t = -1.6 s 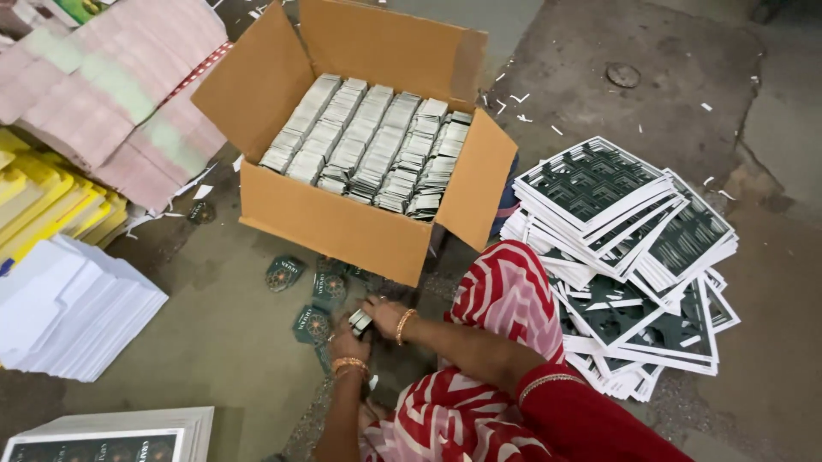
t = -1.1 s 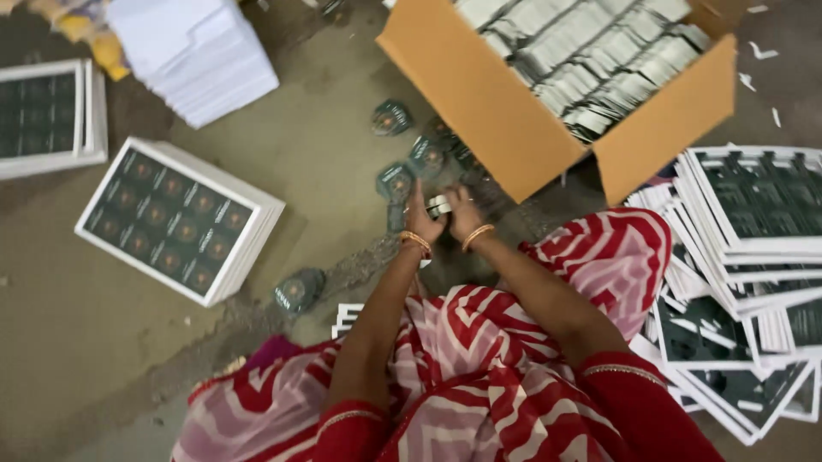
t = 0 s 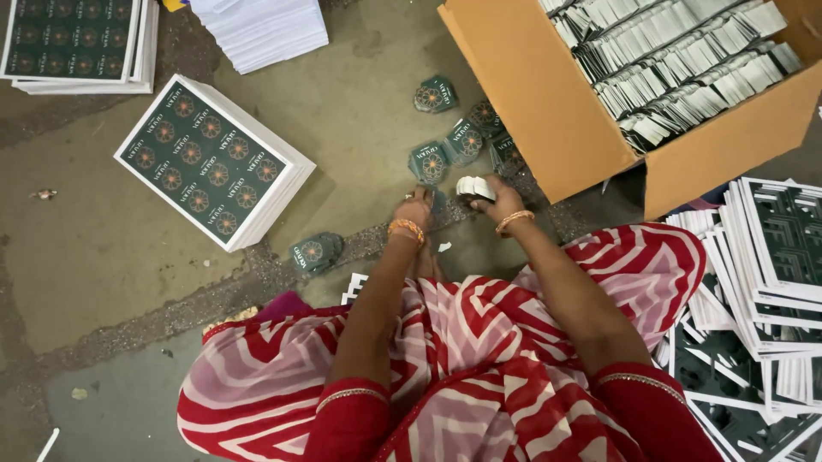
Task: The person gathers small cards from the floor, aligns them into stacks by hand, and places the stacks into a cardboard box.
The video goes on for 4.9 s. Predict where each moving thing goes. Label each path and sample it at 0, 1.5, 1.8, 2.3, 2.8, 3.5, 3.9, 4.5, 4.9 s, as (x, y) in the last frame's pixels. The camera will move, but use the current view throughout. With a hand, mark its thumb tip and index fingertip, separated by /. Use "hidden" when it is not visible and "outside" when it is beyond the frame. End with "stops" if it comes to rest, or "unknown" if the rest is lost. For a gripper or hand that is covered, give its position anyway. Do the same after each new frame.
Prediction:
stack of green cards: (475, 190) (463, 173) (466, 169) hidden hidden (430, 176) (436, 186) (442, 172) (439, 177)
small pile of green cards: (429, 162) (429, 162) (429, 162) (423, 161) (407, 153) (436, 202) hidden hidden hidden
left hand: (429, 216)/(427, 192) (442, 166)/(454, 165) (422, 163)/(421, 164) (405, 161)/(411, 168) (400, 164)/(406, 175) (411, 164)/(413, 178) (416, 160)/(425, 177) (439, 152)/(431, 157) (422, 160)/(432, 162)
right hand: (471, 205)/(481, 180) (466, 181)/(464, 171) (464, 184)/(470, 164) (432, 158)/(421, 152) (430, 174)/(412, 148) (432, 207)/(438, 189) (433, 212)/(447, 174) (433, 188)/(455, 145) (429, 202)/(453, 149)

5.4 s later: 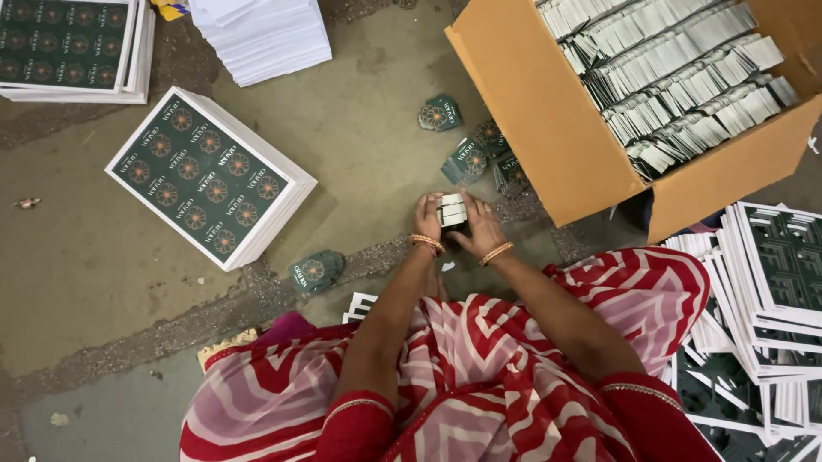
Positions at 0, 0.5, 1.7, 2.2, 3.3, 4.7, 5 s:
stack of green cards: (452, 210) (458, 208) (455, 217) (512, 99) outside outside outside
stack of green cards: (466, 162) (466, 162) (466, 162) (466, 162) (466, 162) (460, 127) (461, 127)
left hand: (432, 196)/(440, 196) (454, 199)/(440, 181) (453, 234)/(439, 203) (472, 165)/(442, 116) (477, 225)/(480, 204) (460, 134)/(448, 143) (465, 128)/(461, 143)
right hand: (451, 235)/(465, 188) (461, 235)/(469, 187) (460, 235)/(463, 197) (514, 130)/(544, 81) outside (469, 123)/(479, 115) (476, 133)/(477, 131)

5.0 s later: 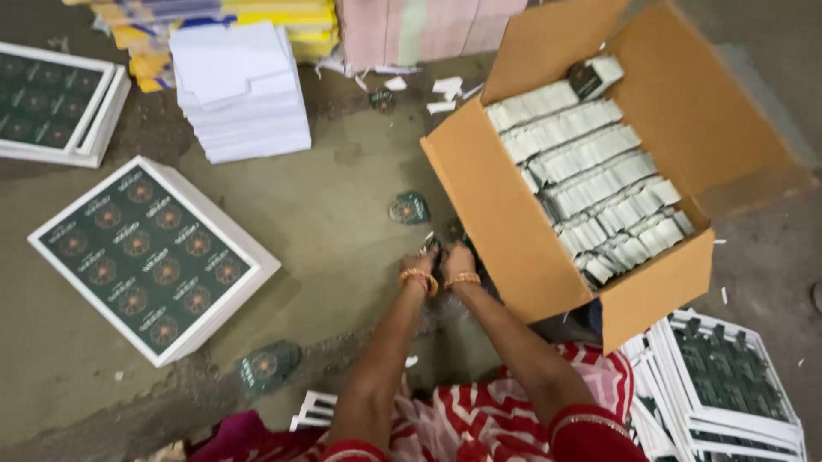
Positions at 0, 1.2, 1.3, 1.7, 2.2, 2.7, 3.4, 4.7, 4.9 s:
stack of green cards: (430, 244) (415, 259) (421, 263) (419, 257) (417, 268) (419, 283) (415, 275) (421, 290) (420, 289)
small pile of green cards: (451, 234) (446, 218) (451, 223) (427, 241) (430, 253) (430, 266) (418, 263) hidden hidden
left hand: (434, 245)/(428, 257) (411, 265)/(414, 251) (414, 269)/(417, 257) (412, 264)/(414, 253) (409, 270)/(418, 259) (409, 289)/(415, 278) (412, 287)/(403, 245) (414, 301)/(413, 276) (417, 300)/(415, 277)
right hand: (443, 252)/(444, 249) (449, 227)/(454, 226) (446, 228)/(451, 222) (424, 243)/(439, 224) (431, 261)/(438, 232) (430, 277)/(440, 256) (410, 271)/(408, 251) (436, 271)/(437, 254) (432, 272)/(438, 254)

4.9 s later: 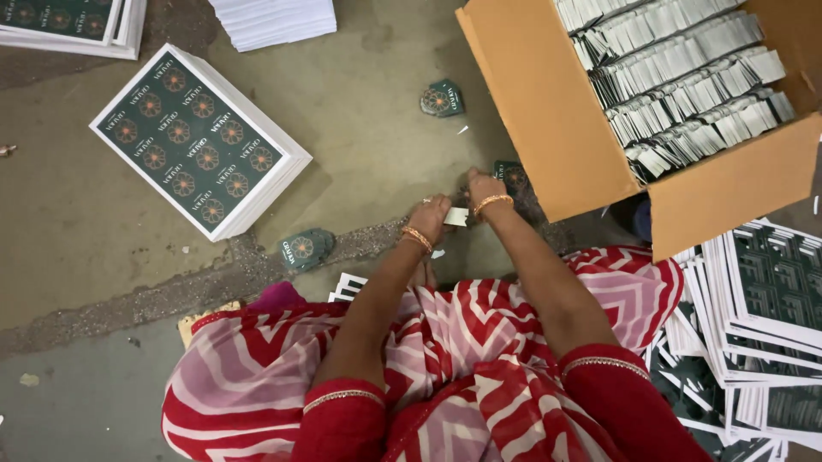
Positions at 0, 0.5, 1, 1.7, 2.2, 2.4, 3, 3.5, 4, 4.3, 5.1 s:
stack of green cards: (456, 216) (455, 213) (454, 217) (454, 215) (461, 214) (462, 204) (464, 232) (466, 207) (464, 200) (459, 201) (470, 200)
small pile of green cards: (510, 177) (510, 177) (503, 194) (494, 219) (478, 172) (471, 180) (467, 213) hidden hidden hidden hidden
left hand: (452, 228)/(450, 203) (451, 228)/(446, 201) (447, 228)/(446, 201) (446, 225)/(445, 202) (454, 228)/(458, 203) (469, 223)/(459, 190) (453, 222)/(456, 216) (452, 232)/(456, 187) (456, 227)/(450, 190) (461, 220)/(451, 182) (466, 218)/(460, 184)
right hand: (470, 197)/(477, 178) (467, 189)/(465, 172) (489, 173)/(485, 152) (486, 230)/(502, 205) (481, 172)/(488, 168) (479, 181)/(476, 176) (476, 213)/(476, 190) (479, 198)/(479, 186) (479, 195)/(476, 163) (483, 183)/(480, 157) (468, 216)/(474, 183)

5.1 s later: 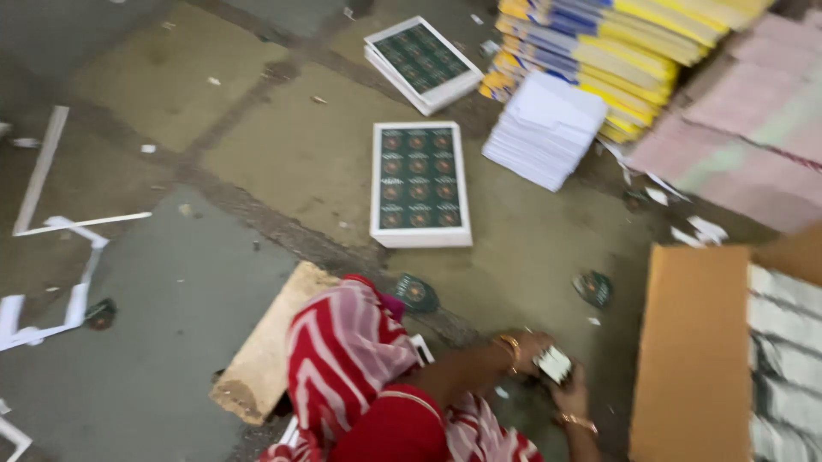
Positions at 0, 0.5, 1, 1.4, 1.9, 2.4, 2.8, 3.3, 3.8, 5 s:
stack of green cards: (554, 364) (554, 350) (553, 350) (551, 346) (553, 349) (551, 350) (551, 349) (549, 348) (610, 338) outside
left hand: (541, 376)/(554, 345) (546, 365)/(562, 316) (546, 363)/(558, 314) (540, 363)/(553, 320) (541, 364)/(553, 321) (540, 368)/(554, 314) (539, 365)/(556, 318) (540, 358)/(551, 319) (600, 354)/(625, 311) (532, 367)/(553, 353)
right hand: (543, 376)/(566, 354) (552, 369)/(593, 338) (553, 367)/(578, 337) (581, 351)/(587, 329) (583, 333)/(583, 323) (566, 332)/(562, 326) (578, 349)/(594, 343) (542, 362)/(572, 338) (608, 357)/(645, 339) outside

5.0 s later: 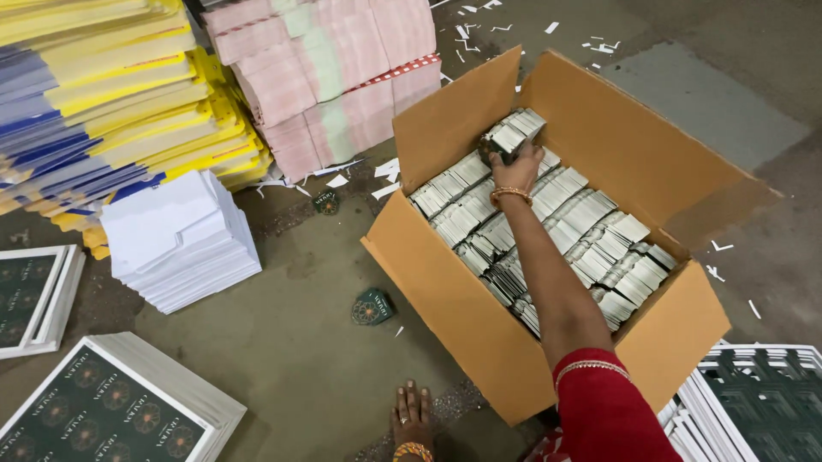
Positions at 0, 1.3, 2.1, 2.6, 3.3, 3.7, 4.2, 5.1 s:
stack of green cards: (502, 142) (485, 144) (493, 165) (493, 165) hidden hidden hidden hidden
small pile of green cards: (372, 307) (372, 307) (377, 317) (385, 344) (317, 440) outside outside outside
left hand: (422, 419)/(423, 388) (425, 417)/(425, 387) (440, 413)/(435, 383) (444, 423)/(435, 386) outside outside outside outside
right hand: (489, 157)/(520, 145) (466, 151)/(494, 114) (387, 325)/(376, 298) (399, 350)/(395, 331) (320, 455)/(323, 426) outside outside outside

